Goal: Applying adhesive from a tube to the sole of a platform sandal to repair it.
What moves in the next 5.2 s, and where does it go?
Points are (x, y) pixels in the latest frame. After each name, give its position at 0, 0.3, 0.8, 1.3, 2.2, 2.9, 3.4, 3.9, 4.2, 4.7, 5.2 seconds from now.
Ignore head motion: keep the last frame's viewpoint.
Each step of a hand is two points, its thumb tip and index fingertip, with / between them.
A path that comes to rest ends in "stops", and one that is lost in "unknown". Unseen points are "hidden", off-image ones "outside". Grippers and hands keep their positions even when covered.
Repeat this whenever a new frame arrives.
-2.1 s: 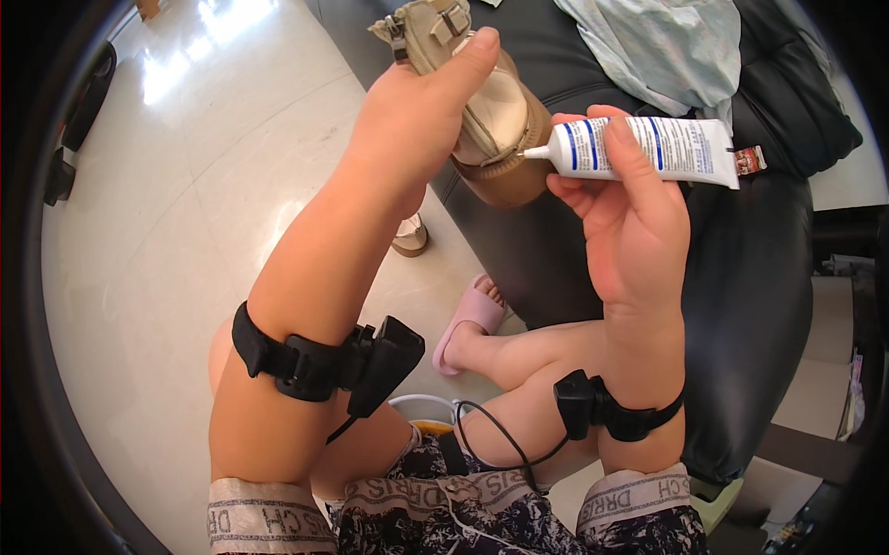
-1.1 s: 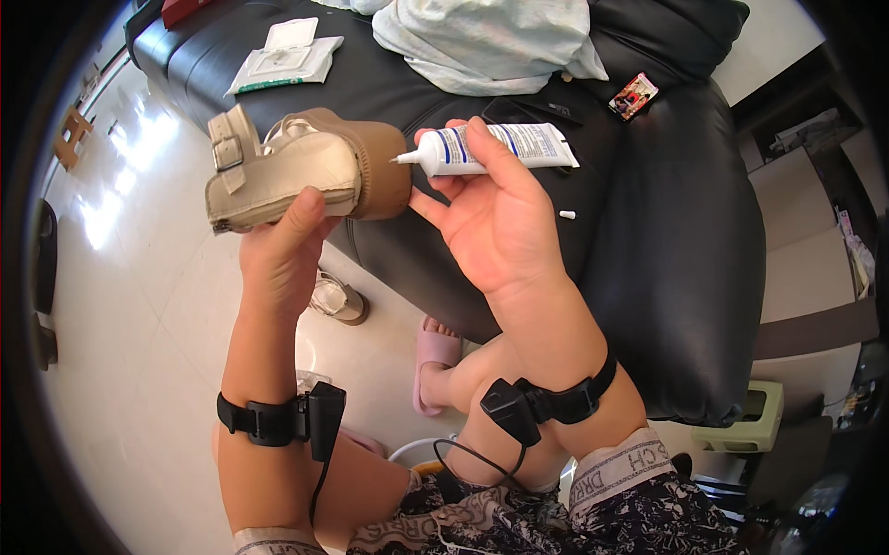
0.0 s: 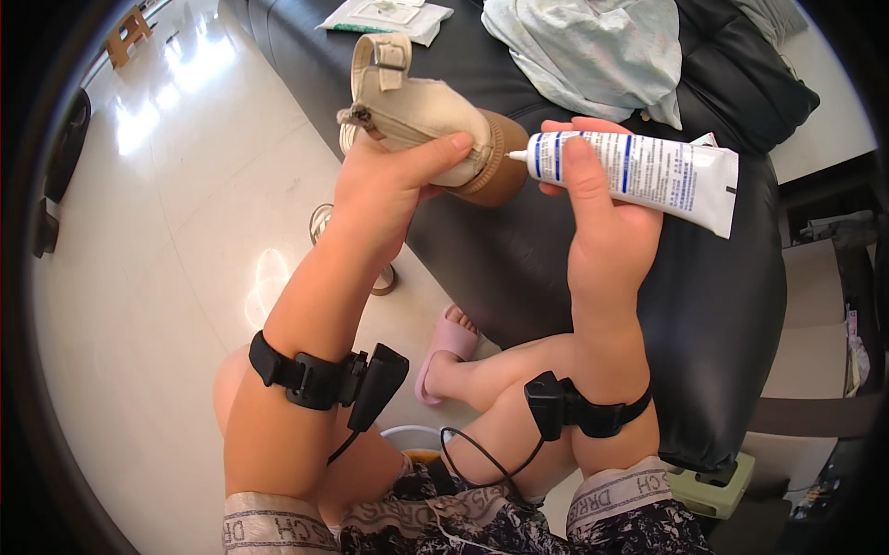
beige platform sandal: (433, 125) (440, 120) (445, 105) (447, 112) (441, 129) (438, 129) (439, 131) (440, 127) (444, 121) stops
white and blue adhesive tube: (629, 171) (616, 171) (598, 161) (605, 161) (608, 151) (604, 146) (606, 155) (601, 164) (592, 204) (599, 219) (604, 189)
left hand: (463, 136)/(449, 115) (470, 126)/(464, 116) (477, 117)/(472, 110) (477, 131)/(472, 115) (475, 145)/(472, 132) (463, 154)/(464, 141) (461, 154)/(464, 142) (462, 152)/(464, 139) (463, 146)/(466, 137) (468, 143)/(464, 121) (470, 147)/(466, 131)
right hand: (571, 138)/(577, 126) (544, 149)/(555, 130) (531, 144)/(536, 128) (545, 140)/(547, 122) (557, 131)/(550, 121) (544, 124)/(548, 119) (547, 134)/(544, 127) (532, 148)/(534, 138) (506, 186)/(522, 160) (532, 201)/(549, 159) (545, 183)/(550, 144)

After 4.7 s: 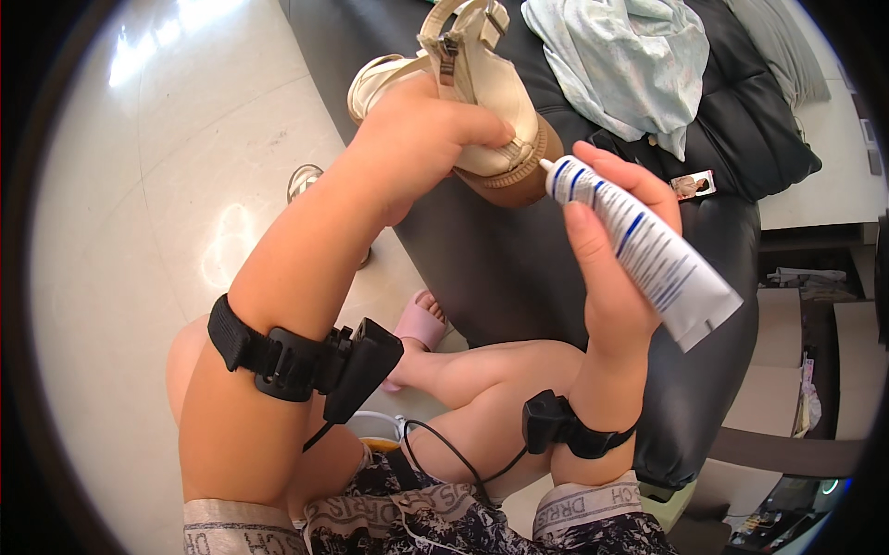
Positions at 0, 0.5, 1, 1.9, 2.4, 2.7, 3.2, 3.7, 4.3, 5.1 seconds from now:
white and blue adhesive tube: (639, 240) (643, 210) (639, 166) (636, 163) (642, 163) (642, 162) (647, 164) (646, 163) (647, 167) (638, 173)
left hand: (509, 125)/(500, 102) (508, 130)/(499, 113) (493, 149)/(481, 118) (496, 146)/(487, 121) (496, 146)/(485, 121) (501, 149)/(492, 125) (503, 148)/(497, 127) (505, 147)/(497, 124) (502, 144)/(494, 125) (511, 129)/(494, 114)
right hand: (572, 205)/(600, 166) (586, 189)/(595, 149) (597, 152)/(590, 133) (587, 149)/(583, 134) (595, 147)/(587, 131) (598, 145)/(591, 130) (605, 144)/(598, 127) (607, 141)/(599, 124) (602, 146)/(597, 129) (587, 154)/(586, 131)

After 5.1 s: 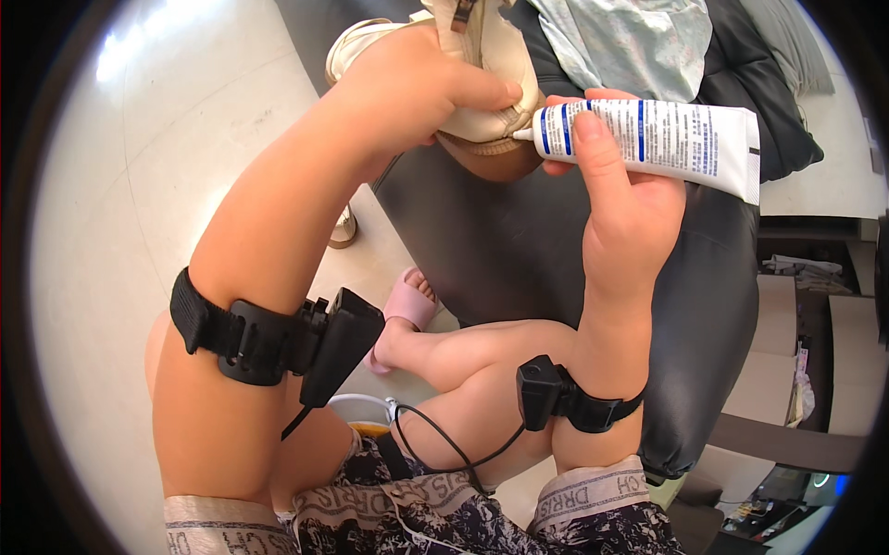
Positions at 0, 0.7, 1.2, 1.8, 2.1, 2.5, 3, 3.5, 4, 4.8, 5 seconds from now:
beige platform sandal: (486, 62) (495, 63) (499, 56) (498, 47) (502, 32) (506, 24) (497, 33) (501, 36) (499, 36) (500, 45) (499, 47)
white and blue adhesive tube: (645, 139) (657, 133) (661, 138) (649, 131) (643, 125) (650, 121) (662, 123) (657, 125) (664, 122) (672, 124) (674, 126)
left hand: (505, 91)/(486, 79) (535, 102)/(513, 71) (527, 82)/(529, 69) (537, 70)/(543, 55) (543, 60)/(525, 58) (548, 42)/(536, 46) (541, 50)/(540, 39) (540, 59)/(533, 48) (540, 60)/(531, 51) (536, 63)/(522, 58) (531, 68)/(520, 63)
right hand: (589, 115)/(587, 94) (613, 101)/(608, 82) (608, 104)/(610, 79) (577, 102)/(593, 72) (570, 96)/(585, 65) (576, 85)/(595, 52) (608, 87)/(609, 61) (601, 93)/(604, 66) (611, 91)/(612, 65) (627, 90)/(629, 67) (629, 91)/(630, 68)

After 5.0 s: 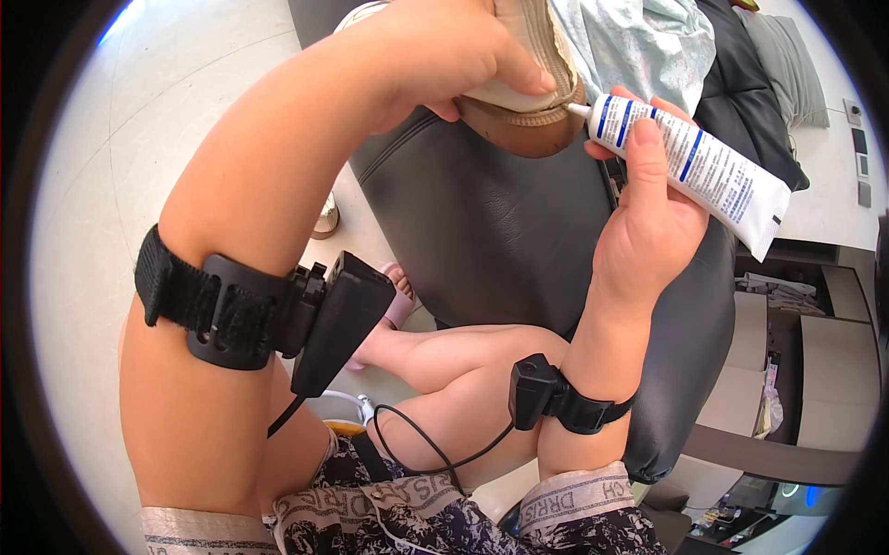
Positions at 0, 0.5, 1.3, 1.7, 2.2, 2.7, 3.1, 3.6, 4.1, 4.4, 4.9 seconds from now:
beige platform sandal: (531, 55) (534, 59) (549, 60) (323, 167) (283, 244) (297, 279) stops
white and blue adhesive tube: (688, 158) (687, 162) (573, 167) (573, 161) (538, 132) (473, 149) (402, 139) (377, 76) (371, 77) (391, 70) (390, 73)
small white tube cap with pin: hidden hidden hidden hidden (596, 240) (596, 240) (596, 240) (595, 221) (589, 157) (586, 176) (557, 167)
left hand: (560, 82)/(545, 74) (559, 84)/(542, 70) (441, 54)/(436, 35) (285, 179)/(295, 148) (281, 264)/(278, 262) (346, 175)/(342, 185) (398, 166)/(407, 166) (367, 53)/(399, 81) (384, 60)/(409, 91) (404, 46)/(429, 81) (399, 47)/(426, 79)
right hand: (653, 120)/(653, 96) (690, 142)/(667, 118) (563, 162)/(549, 174) (568, 154)/(555, 158) (527, 132)/(519, 136) (464, 172)/(461, 151) (542, 182)/(532, 161) (595, 229)/(594, 218) (560, 152)/(563, 136) (548, 179)/(566, 161) (530, 168)/(541, 151)

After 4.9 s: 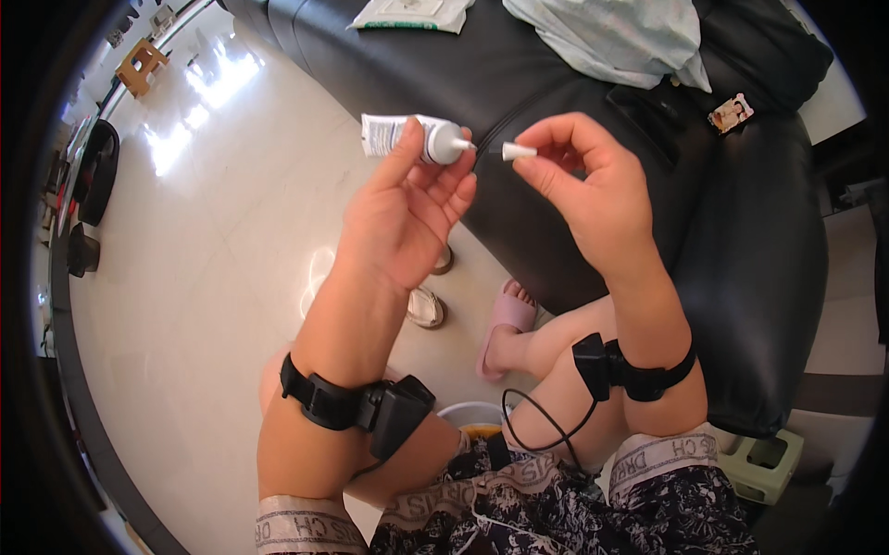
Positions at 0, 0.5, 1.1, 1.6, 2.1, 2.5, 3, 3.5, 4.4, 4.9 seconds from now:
beige platform sandal: (424, 307) (424, 307) (424, 307) (392, 289) (382, 270) (405, 281) (411, 288) (409, 295) (413, 303) (412, 306)
white and blue adhesive tube: (413, 139) (392, 222) (451, 243) (487, 170) (516, 153) (519, 181) (497, 203) (491, 198) (483, 211) (485, 210)
small white tube cap with pin: (518, 151) (509, 201) hidden hidden hidden hidden hidden hidden hidden hidden
left hand: (407, 123)/(438, 131) (379, 214)/(409, 223) (370, 224)/(421, 258) (436, 330)/(417, 308) (374, 269)/(380, 260) (365, 307)/(379, 250) (369, 345)/(366, 267) (364, 354)/(359, 270) (367, 366)/(358, 284) (358, 370)/(359, 273)
right hand: (521, 159)/(526, 144) (500, 150)/(475, 166) (454, 184)/(420, 229) (523, 118)/(464, 132) (547, 101)/(488, 118) (520, 147)/(495, 150) (489, 179)/(470, 177) (483, 171)/(463, 173) (474, 190)/(455, 190) (472, 186)/(456, 190)

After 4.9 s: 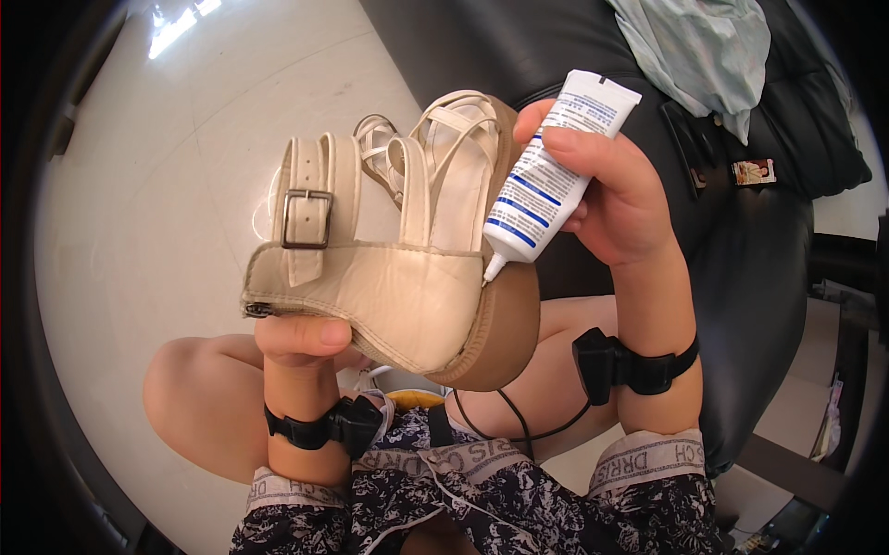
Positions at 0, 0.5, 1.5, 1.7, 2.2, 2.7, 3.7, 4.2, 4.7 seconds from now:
beige platform sandal: (406, 257) (402, 259) (405, 266) (407, 249) (361, 241) (286, 235) stops
white and blue adhesive tube: (557, 169) (567, 174) (606, 145) (623, 136) (583, 115) (506, 178) (332, 168) (339, 169) (321, 168)
left hand: (327, 331)/(351, 197) (331, 338)/(354, 197) (340, 341)/(360, 215) (353, 315)/(371, 216) (395, 268)/(395, 262) (440, 163)/(461, 202) (324, 155)/(365, 160) (333, 156)/(369, 158) (316, 155)/(350, 156)
right hand: (557, 136)/(525, 132) (571, 143)/(534, 133) (627, 108)/(577, 97) (659, 98)/(615, 91) (613, 80)/(573, 83) (502, 139)/(484, 164) (468, 169)/(459, 147) (452, 179)/(446, 153) (459, 172)/(455, 151)

